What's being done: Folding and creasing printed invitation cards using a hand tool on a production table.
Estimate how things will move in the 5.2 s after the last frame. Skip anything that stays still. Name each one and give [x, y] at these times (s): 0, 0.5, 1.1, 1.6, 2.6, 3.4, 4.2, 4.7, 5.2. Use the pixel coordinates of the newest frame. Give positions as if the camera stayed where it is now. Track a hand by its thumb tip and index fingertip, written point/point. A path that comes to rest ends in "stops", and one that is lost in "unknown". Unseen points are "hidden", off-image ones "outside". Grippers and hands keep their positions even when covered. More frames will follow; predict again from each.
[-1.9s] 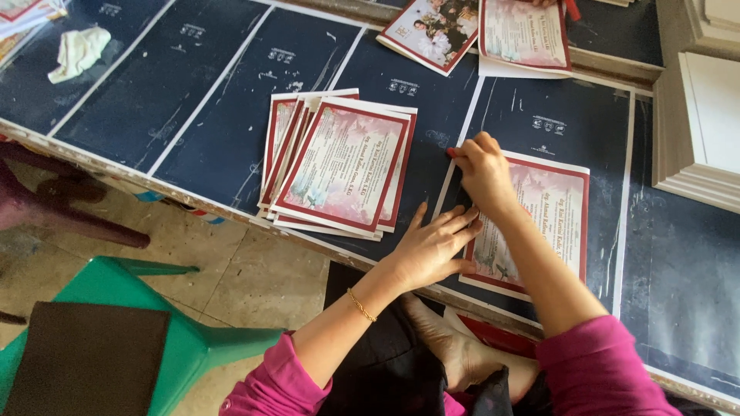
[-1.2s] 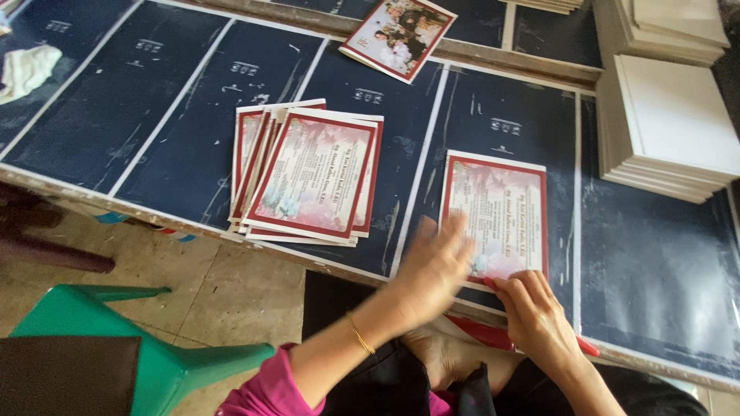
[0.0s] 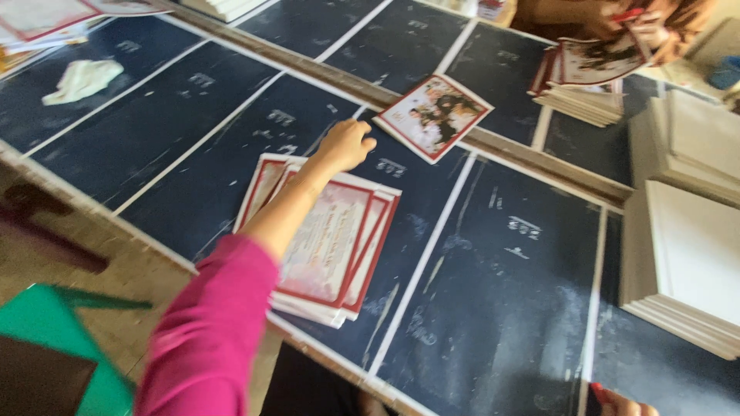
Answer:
red creasing tool: hidden [606, 403] outside outside outside outside outside outside outside
red-bordered invitation card: [434, 118] [446, 117] [507, 289] [508, 394] [587, 385] [565, 388] [605, 394] [556, 378] [562, 384]
white insert board: [700, 252] [700, 252] [700, 252] [700, 252] [700, 252] [728, 246] [511, 343] [495, 351] [495, 351]
left hand: [372, 139]/[367, 132] [417, 128]/[392, 98] [532, 356]/[560, 357] [382, 407]/[395, 395] [411, 370]/[418, 348] [420, 360]/[432, 339] [433, 366]/[445, 323] [429, 372]/[449, 333] [430, 369]/[445, 336]

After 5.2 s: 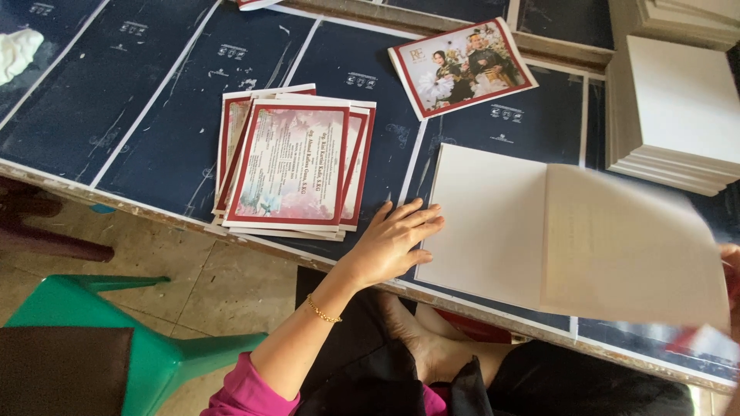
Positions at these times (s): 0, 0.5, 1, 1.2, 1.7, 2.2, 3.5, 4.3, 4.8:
red creasing tool: [568, 281] [534, 261] [557, 293] [555, 294] [579, 220] [530, 172] [524, 305] [554, 182] [493, 151]
red-bordered invitation card: [549, 239] [486, 221] [482, 221] [482, 220] [481, 224] [479, 227] [481, 226] [481, 237] [297, 162]
white insert board: [486, 225] [422, 272] [434, 163] [434, 162] hidden hidden hidden hidden hidden
left hand: [429, 258]/[439, 228] [426, 259]/[429, 211] [424, 269]/[436, 221] [423, 269]/[436, 220] [422, 273]/[438, 224] [424, 272]/[434, 225] [425, 270]/[434, 224] [440, 223]/[415, 176] [273, 155]/[243, 98]

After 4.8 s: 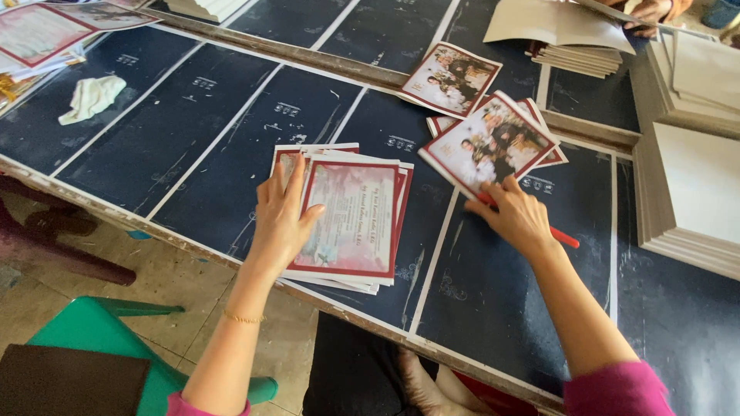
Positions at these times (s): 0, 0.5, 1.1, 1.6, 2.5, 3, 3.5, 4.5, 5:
red creasing tool: [530, 222] [611, 406] [649, 384] [539, 400] outside outside [617, 358] [626, 383] outside
red-bordered invitation card: [489, 147] [558, 310] [519, 305] [565, 312] [579, 315] [570, 311] [633, 319] [565, 306] [562, 340]
white insert board: [702, 185] [702, 185] [702, 185] [702, 185] [702, 185] outside [546, 269] [503, 292] [498, 318]
left hand: [325, 211]/[306, 160] [440, 277]/[448, 251] [427, 275]/[471, 280] [497, 340]/[507, 319] [454, 320]/[464, 288] [444, 317]/[454, 292] [468, 296]/[476, 269] [451, 328]/[461, 284] [440, 348]/[456, 305]
right hand: [468, 206]/[485, 193] [535, 376]/[553, 353] [591, 352]/[580, 321] [529, 381]/[529, 383] outside outside [587, 349]/[606, 342] [556, 357]/[557, 337] outside

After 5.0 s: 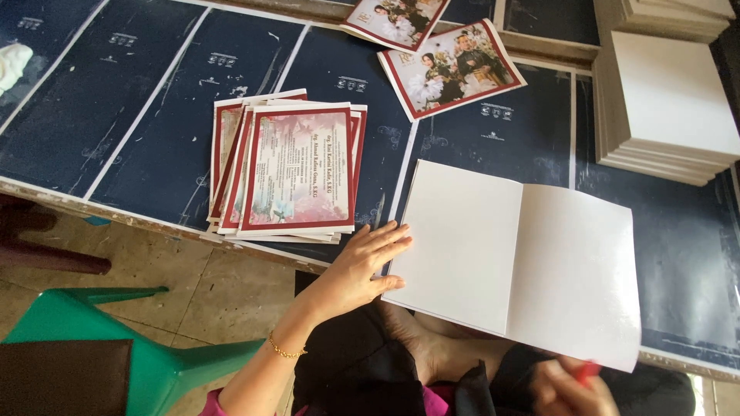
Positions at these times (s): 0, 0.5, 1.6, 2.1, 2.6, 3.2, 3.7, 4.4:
red creasing tool: [585, 373] [560, 293] [557, 223] [463, 177] [565, 226] [503, 301] [646, 302] [633, 275]
red-bordered invitation card: [517, 260] [483, 209] [482, 214] [485, 218] [484, 217] [485, 220] [490, 271] [304, 162]
white insert board: [456, 247] [426, 269] hidden hidden hidden hidden hidden hidden
left hand: [403, 284]/[415, 241] [415, 235]/[431, 213] [438, 269]/[439, 230] [440, 269]/[439, 232] [439, 265]/[439, 229] [437, 257]/[440, 225] [434, 290]/[447, 290] [266, 106]/[264, 90]
right hand: [542, 366]/[529, 364] [503, 278]/[502, 245] [519, 204]/[529, 212] [434, 163]/[436, 161] [525, 209]/[533, 218] [480, 281]/[466, 275] [621, 262]/[626, 267] [611, 255]/[613, 245]

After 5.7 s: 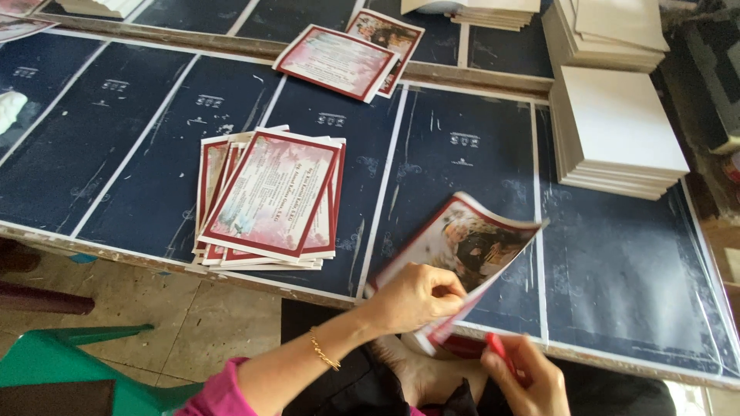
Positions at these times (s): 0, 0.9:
red creasing tool: [503, 356] [624, 282]
red-bordered invitation card: [460, 260] [489, 254]
left hand: [454, 300]/[458, 309] [380, 260]/[381, 238]
right hand: [485, 359]/[484, 348] [617, 283]/[631, 305]

